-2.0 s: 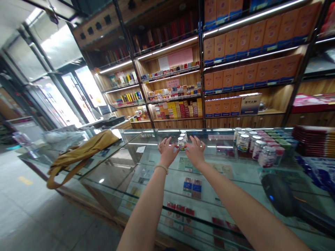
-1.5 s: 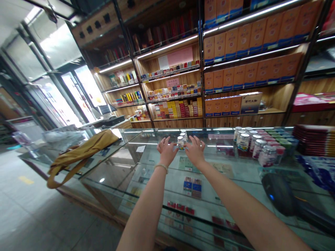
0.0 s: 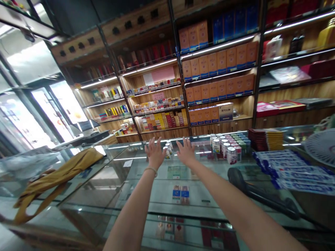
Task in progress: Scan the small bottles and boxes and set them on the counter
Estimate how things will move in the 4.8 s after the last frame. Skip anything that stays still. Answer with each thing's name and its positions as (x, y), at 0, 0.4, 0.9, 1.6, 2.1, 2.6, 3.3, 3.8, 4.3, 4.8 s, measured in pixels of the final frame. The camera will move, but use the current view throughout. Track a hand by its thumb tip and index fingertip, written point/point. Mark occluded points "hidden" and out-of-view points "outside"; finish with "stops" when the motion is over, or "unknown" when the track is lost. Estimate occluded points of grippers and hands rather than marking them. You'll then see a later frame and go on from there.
small white-capped gum bottle: (216, 146) (216, 146) (216, 146) (216, 146) (216, 146) (215, 145) (216, 151) (218, 145) (221, 141) (225, 143)
left hand: (165, 148)/(160, 138) (176, 146)/(174, 135) (195, 142)/(190, 133) (209, 142)/(204, 135) (211, 146)/(208, 139) (213, 149)/(209, 142) (214, 156)/(212, 153) (217, 149)/(214, 147) (223, 147)/(222, 147) (223, 147)/(222, 147)
right hand: (178, 151)/(177, 141) (190, 146)/(189, 135) (214, 137)/(212, 128) (221, 137)/(219, 132) (215, 139)/(217, 136) (213, 142)/(216, 140) (215, 148)/(216, 146) (228, 147)/(224, 141) (230, 150)/(227, 145) (232, 152)/(229, 145)

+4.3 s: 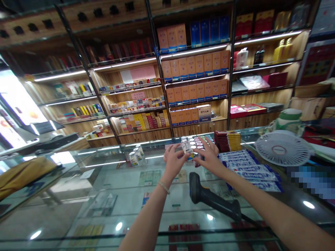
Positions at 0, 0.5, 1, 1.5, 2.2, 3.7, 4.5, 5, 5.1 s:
small white-capped gum bottle: (186, 148) (189, 150) (193, 153) (193, 154) (193, 154) (189, 156) (187, 157) stops
left hand: (187, 154)/(187, 154) (187, 155)/(187, 154) (191, 159)/(190, 160) (197, 162)/(190, 159) (192, 159)/(191, 158) (190, 161)/(187, 152) (189, 162)/(185, 152) stops
right hand: (194, 158)/(192, 152) (194, 159)/(193, 152) (195, 166)/(194, 144) (196, 162)/(195, 144) (194, 165)/(196, 144) (199, 156)/(198, 149) (200, 199)/(203, 173) (203, 197)/(204, 190) (205, 198)/(202, 190)

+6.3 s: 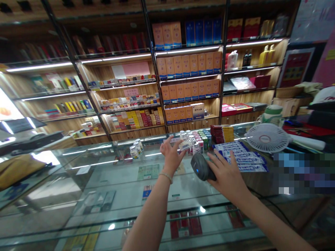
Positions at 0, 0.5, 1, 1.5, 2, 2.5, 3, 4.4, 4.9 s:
small white-capped gum bottle: (184, 145) (184, 145) (184, 145) (183, 145) (184, 145) (188, 146) (191, 145) (194, 141) (192, 140)
black handheld barcode scanner: (208, 172) (202, 172) (202, 173) (203, 177) stops
right hand: (208, 173)/(204, 163) (200, 175)/(198, 162) (196, 179)/(196, 164) (195, 176)/(193, 159) (193, 143)/(192, 138) (196, 144)/(195, 140) (197, 144)/(194, 139) (198, 140)/(196, 138) (195, 140)/(196, 141)

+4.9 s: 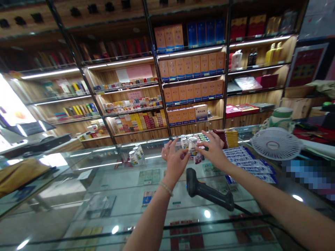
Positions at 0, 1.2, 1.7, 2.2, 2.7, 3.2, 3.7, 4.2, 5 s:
small white-capped gum bottle: (193, 146) (142, 154) (129, 172) (128, 174) (129, 170) (130, 167) (132, 165) (133, 164) (131, 161)
left hand: (188, 154)/(188, 152) (136, 163)/(137, 162) (124, 180)/(125, 179) (123, 182)/(124, 181) (125, 178)/(127, 175) (126, 174)/(128, 172) (127, 173)/(129, 170) (128, 171)/(130, 169) (123, 172)/(120, 160)
right hand: (195, 147)/(197, 147) (145, 155)/(146, 156) (131, 172)/(132, 173) (133, 176)/(131, 177) (134, 172)/(133, 174) (135, 169)/(135, 171) (136, 168)/(136, 169) (137, 169)/(136, 168) (133, 166)/(138, 154)

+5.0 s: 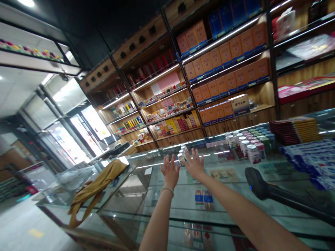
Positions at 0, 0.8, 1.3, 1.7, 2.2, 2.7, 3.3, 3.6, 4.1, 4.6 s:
small white-capped gum bottle: (231, 141) (231, 141) (231, 141) (231, 141) (231, 141) (231, 141) (232, 139) (233, 140) (236, 150) (236, 150)
left hand: (177, 165)/(173, 156) (191, 149)/(186, 139) (213, 141)/(207, 131) (221, 136)/(214, 129) (226, 137)/(218, 131) (230, 143)/(227, 138) (229, 143)/(229, 142) (229, 146)/(230, 146) (234, 153)/(233, 152) (238, 159)/(233, 152)
right hand: (184, 161)/(186, 151) (200, 145)/(198, 134) (234, 132)/(232, 122) (239, 127)/(237, 119) (236, 128)/(233, 122) (231, 135)/(229, 133) (232, 137)/(231, 136) (233, 140)/(233, 140) (238, 145)/(237, 146) (243, 149)/(236, 145)

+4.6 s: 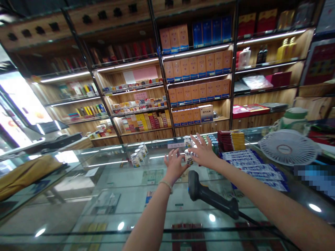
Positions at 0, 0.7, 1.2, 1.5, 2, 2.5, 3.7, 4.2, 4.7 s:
small white-capped gum bottle: (188, 157) (189, 154) (193, 152) (193, 150) (188, 150) (189, 149) (187, 153) stops
left hand: (188, 165)/(186, 158) (188, 161)/(186, 158) (191, 159)/(190, 159) (193, 158)/(189, 155) (188, 155)/(185, 152) (184, 153)/(182, 155) (186, 159)/(182, 150) stops
right hand: (193, 156)/(189, 152) (194, 162)/(190, 146) (195, 160)/(193, 142) (194, 158)/(195, 140) (192, 159)/(195, 140) (197, 151)/(196, 141) (197, 153)/(196, 147) (199, 158)/(198, 145) (198, 196)/(201, 176)

